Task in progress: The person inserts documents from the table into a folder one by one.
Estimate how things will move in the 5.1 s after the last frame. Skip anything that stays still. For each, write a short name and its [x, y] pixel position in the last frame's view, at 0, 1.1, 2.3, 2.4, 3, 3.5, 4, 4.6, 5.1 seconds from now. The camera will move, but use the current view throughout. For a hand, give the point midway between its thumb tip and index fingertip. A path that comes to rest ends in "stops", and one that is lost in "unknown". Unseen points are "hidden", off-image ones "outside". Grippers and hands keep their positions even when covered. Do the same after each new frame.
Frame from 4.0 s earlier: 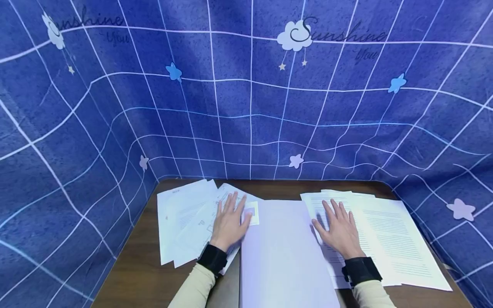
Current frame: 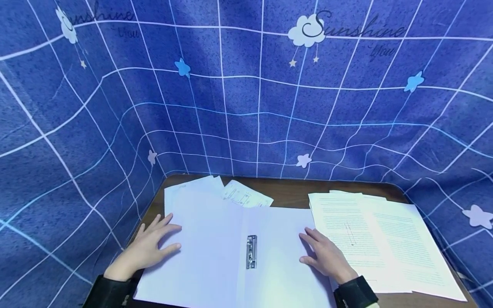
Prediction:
left hand: [176, 237] [202, 244] [240, 255] [241, 253] [243, 250] [245, 251] [245, 252] [244, 245] [244, 231]

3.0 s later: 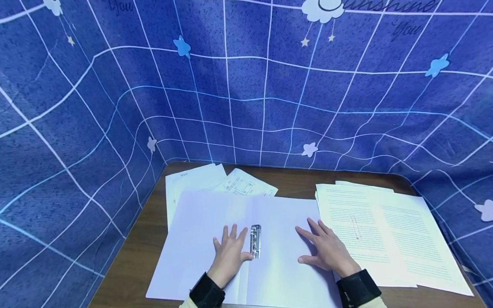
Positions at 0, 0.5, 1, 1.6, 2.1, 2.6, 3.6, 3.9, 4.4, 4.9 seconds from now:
left hand: [245, 242] [248, 243] [248, 244] [247, 237] [247, 223] [249, 215] [250, 213] [248, 215] [240, 243] [243, 252]

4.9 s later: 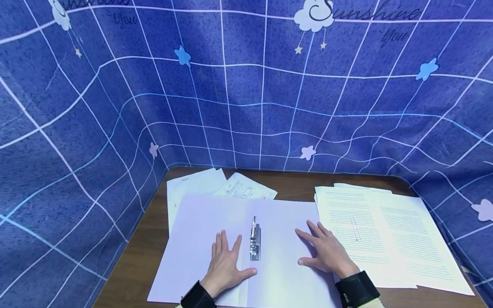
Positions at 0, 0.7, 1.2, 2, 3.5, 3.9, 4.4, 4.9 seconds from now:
printed sheet with red marks: [355, 232] [355, 232] [355, 232] [355, 232] [354, 232] [354, 231] [358, 224] [359, 208]
right hand: [292, 245] [292, 245] [292, 245] [335, 222] [382, 231] [383, 233] [390, 224] [400, 214]

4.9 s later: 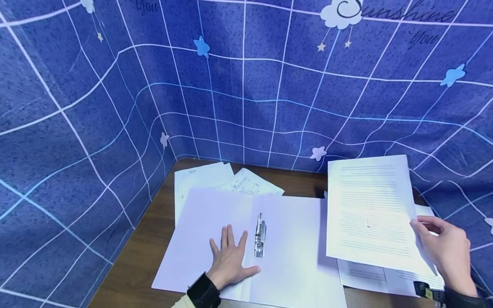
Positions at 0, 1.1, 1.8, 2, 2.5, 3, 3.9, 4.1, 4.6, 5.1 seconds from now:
printed sheet with red marks: [370, 212] [307, 237] [302, 243] [301, 243] [301, 243] [300, 243] [300, 244] [300, 243] [296, 244] [296, 246]
right hand: [412, 221] [336, 233] [330, 241] [330, 241] [330, 242] [328, 243] [328, 245] [328, 245] [325, 245] [324, 247]

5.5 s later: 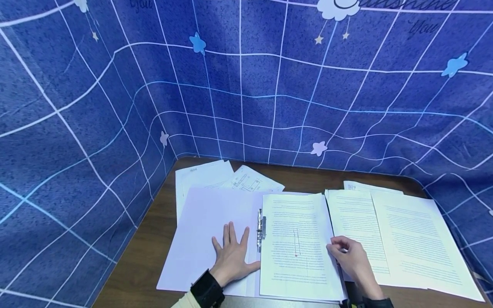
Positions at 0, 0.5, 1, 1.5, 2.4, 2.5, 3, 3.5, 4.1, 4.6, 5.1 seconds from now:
right hand: [324, 245] [324, 247] [323, 247] [323, 248] [324, 244] [324, 243] [325, 241] [328, 240] [334, 235] [348, 229] [389, 225]

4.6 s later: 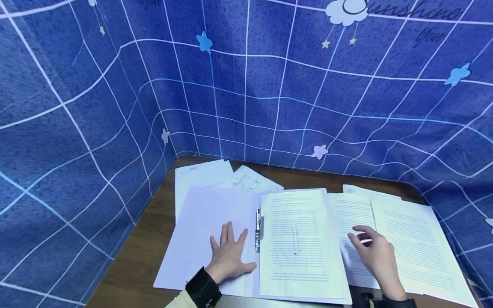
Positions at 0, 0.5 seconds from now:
right hand: [347, 232] [387, 230]

